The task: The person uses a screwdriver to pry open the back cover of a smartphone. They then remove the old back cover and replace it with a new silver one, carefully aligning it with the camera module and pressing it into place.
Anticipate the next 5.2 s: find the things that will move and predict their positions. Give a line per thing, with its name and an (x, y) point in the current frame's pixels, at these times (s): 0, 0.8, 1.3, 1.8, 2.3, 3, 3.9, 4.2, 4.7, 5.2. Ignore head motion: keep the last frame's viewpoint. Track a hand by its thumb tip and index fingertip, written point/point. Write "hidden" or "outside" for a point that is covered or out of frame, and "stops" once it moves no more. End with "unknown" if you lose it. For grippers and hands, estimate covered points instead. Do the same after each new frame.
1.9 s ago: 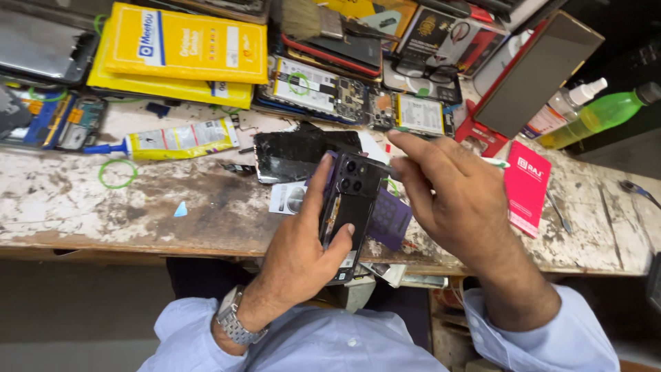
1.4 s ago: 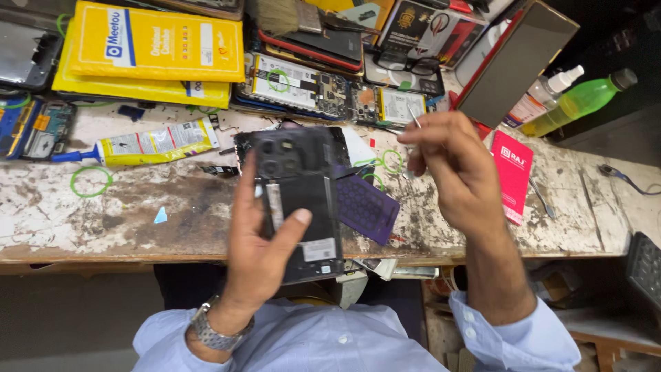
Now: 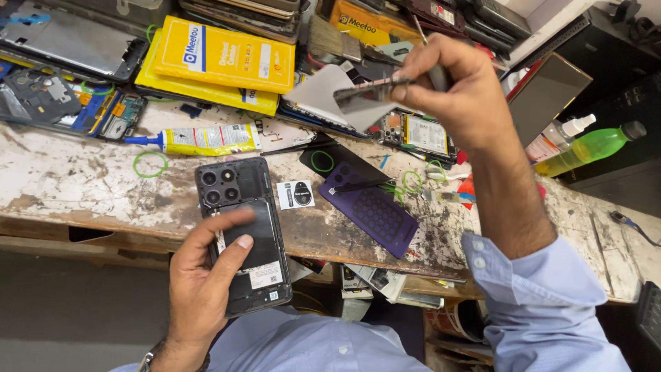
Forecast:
smartphone with its back cover off: (244, 236) (294, 244) (273, 240) (264, 231) (291, 240) (280, 242) (271, 232) (267, 228) (266, 228) (289, 230)
small grey screwdriver: (435, 68) (387, 274) hidden hidden hidden hidden (438, 215) (436, 216) (437, 216) hidden
cracked display panel with silver back: (367, 101) (354, 207) (339, 208) (332, 192) (371, 229) (354, 241) (359, 229) (356, 221) (359, 227) (423, 215)
white rectangular sheet: (322, 95) (343, 144) (336, 153) (386, 162) stops
left hand: (247, 243)/(243, 212) (288, 238)/(307, 231) (276, 239)/(285, 234) (262, 240)/(279, 235) (286, 258)/(303, 255) (275, 258)/(290, 258) (263, 252)/(272, 246) (261, 249)/(271, 243) (266, 255)/(272, 247) (287, 236)/(280, 198)
right hand: (397, 95)/(408, 81) (356, 243)/(350, 258) (400, 139)/(386, 136) (431, 133)/(454, 127) (322, 213)/(318, 213) (363, 203)/(353, 198) (418, 209)/(412, 201) (407, 214)/(408, 201) (413, 211)/(411, 206) (484, 227)/(496, 219)

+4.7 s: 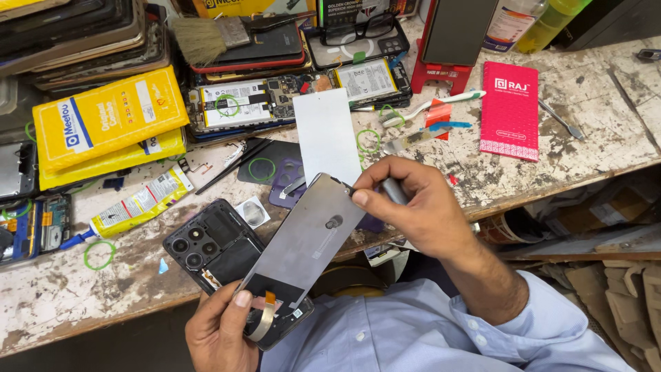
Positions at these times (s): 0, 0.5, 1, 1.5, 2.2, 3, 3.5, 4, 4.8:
smartphone with its back cover off: (233, 269) (228, 285) (154, 348) (175, 339) (219, 283) (254, 286) (247, 282) (249, 285) (254, 283)
small grey screwdriver: (393, 190) hidden hidden hidden (429, 188) (404, 208) (406, 205) (377, 182) (374, 174)
cracked display panel with silver back: (304, 246) (364, 206) (420, 165) (408, 174) (341, 240) (313, 263) stops
left hand: (243, 297)/(249, 283) (224, 296)/(208, 253) (134, 321)/(222, 261) (168, 319)/(245, 265) (214, 290)/(225, 265) (275, 301)/(275, 292) (273, 302)/(272, 298) (279, 307)/(277, 297) (282, 305)/(277, 292)
right hand: (359, 199)/(359, 191) (446, 188)/(456, 174) (492, 158)/(492, 160) (478, 165)/(475, 166) (414, 195)/(412, 183) (367, 206)/(368, 196) (369, 205)/(371, 192) (362, 211)/(363, 186) (361, 207)/(361, 193)

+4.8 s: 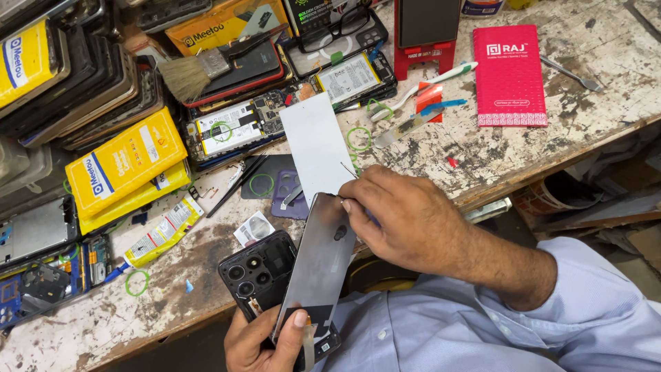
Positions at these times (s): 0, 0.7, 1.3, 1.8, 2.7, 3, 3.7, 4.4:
smartphone with its back cover off: (271, 298) (254, 287) (273, 265) (292, 275) (287, 277) stops
small grey screwdriver: (356, 177) (419, 214) (352, 206) (331, 209) (327, 211) (322, 203) (355, 222) (352, 219)
cracked display panel with silver back: (316, 269) (315, 274) (319, 280) (325, 300) stops
left hand: (300, 315)/(294, 303) (264, 333)/(270, 289) (305, 300)/(290, 268) (315, 281)/(316, 273) (313, 287)/(313, 276) stops
right hand: (350, 212)/(347, 198) (375, 241)/(376, 221) (323, 229)/(322, 219) (327, 238)/(317, 224) (331, 234)/(315, 221) (327, 231)/(324, 225) (328, 236)/(327, 230) (326, 229)/(328, 226)

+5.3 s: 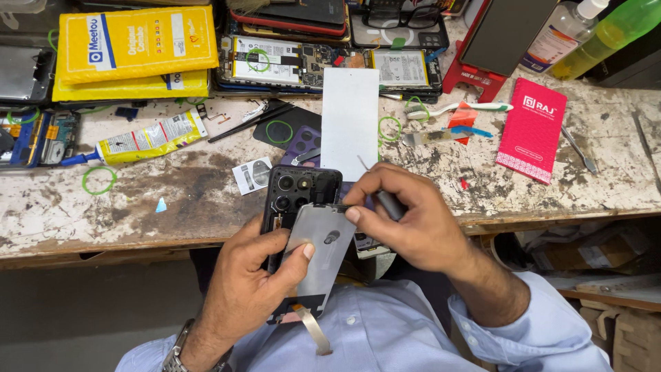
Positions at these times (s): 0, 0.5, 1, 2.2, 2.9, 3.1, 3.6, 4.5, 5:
smartphone with its back cover off: (289, 222) (308, 234) (316, 271) (276, 245) (247, 226) (245, 225) (241, 224) (290, 187) (317, 164)
small grey screwdriver: (387, 202) (397, 225) (411, 273) (397, 264) (395, 252) (371, 242) (359, 211) (354, 188) (352, 175)
cracked display panel with silver back: (313, 262) (320, 265) (342, 283) (311, 255) (288, 255) (287, 257) (278, 276) (257, 297) outside
left hand: (309, 252)/(301, 248) (318, 275)/(319, 252) (312, 290)/(310, 269) (304, 272)/(300, 254) (276, 255)/(279, 241) (275, 256)/(279, 242) (252, 257)/(270, 244) (226, 284)/(258, 256) (20, 359)/outside
right hand: (354, 215)/(355, 204) (357, 254)/(370, 239) (362, 267)/(371, 271) (357, 271)/(368, 260) (354, 260)/(365, 251) (338, 265)/(346, 250) (338, 218)/(343, 213) (322, 172)/(320, 175) (346, 133)/(342, 142)

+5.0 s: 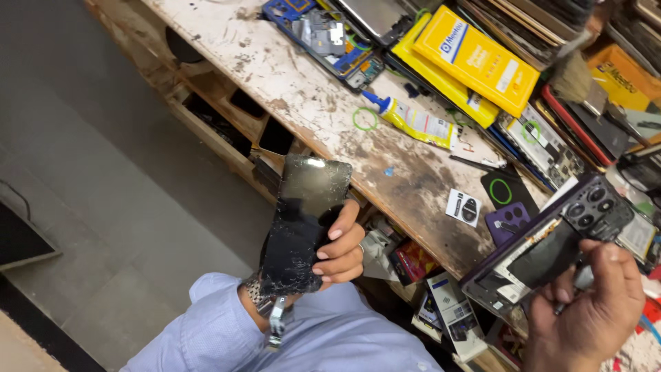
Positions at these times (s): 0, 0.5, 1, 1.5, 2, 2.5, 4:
smartphone with its back cover off: (549, 248) (535, 232) (529, 225) (514, 285) (491, 265) (543, 291) (536, 275)
small grey screwdriver: (578, 283) (571, 260) (563, 244) (571, 285) (579, 326) (620, 369) (577, 330)
cracked display panel with silver back: (306, 224) (278, 223) (192, 180) hidden hidden hidden hidden
left hand: (307, 189)/(325, 235) (281, 195)/(291, 213) (177, 168)/(186, 171) (312, 172)/(318, 172) (484, 275)/(494, 256) (541, 300)/(544, 301) (534, 309)/(532, 298)
right hand: (613, 255)/(601, 256) (600, 231)/(575, 236) (579, 222)/(561, 227) (575, 294)/(566, 292) (559, 305)/(558, 305) (568, 325)/(597, 320) (543, 310)/(540, 304)

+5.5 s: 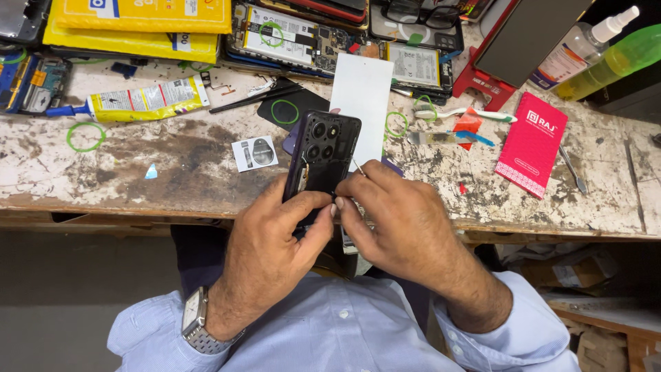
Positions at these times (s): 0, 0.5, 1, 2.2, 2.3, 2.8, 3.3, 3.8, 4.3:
smartphone with its back cover off: (320, 178) (319, 178) (316, 179) (261, 189) (238, 204) (174, 346) (137, 341) (105, 299) (125, 288)
small grey screwdriver: (362, 172) (357, 175) (362, 202) (355, 181) (333, 180) outside outside (201, 292) (217, 261)
left hand: (331, 214)/(328, 198) (332, 211)/(327, 202) (330, 212)/(323, 204) (273, 209)/(270, 206) (249, 226)/(247, 223) (180, 342)/(180, 317) (139, 361)/(151, 346) (119, 319)/(122, 310) (141, 314)/(142, 299)
right hand: (344, 206)/(347, 194) (342, 207)/(340, 196) (343, 204)/(340, 197) (326, 187)/(327, 186) (304, 187)/(307, 183) outside/(3, 366) outside (173, 306)/(163, 280) (194, 280)/(190, 270)

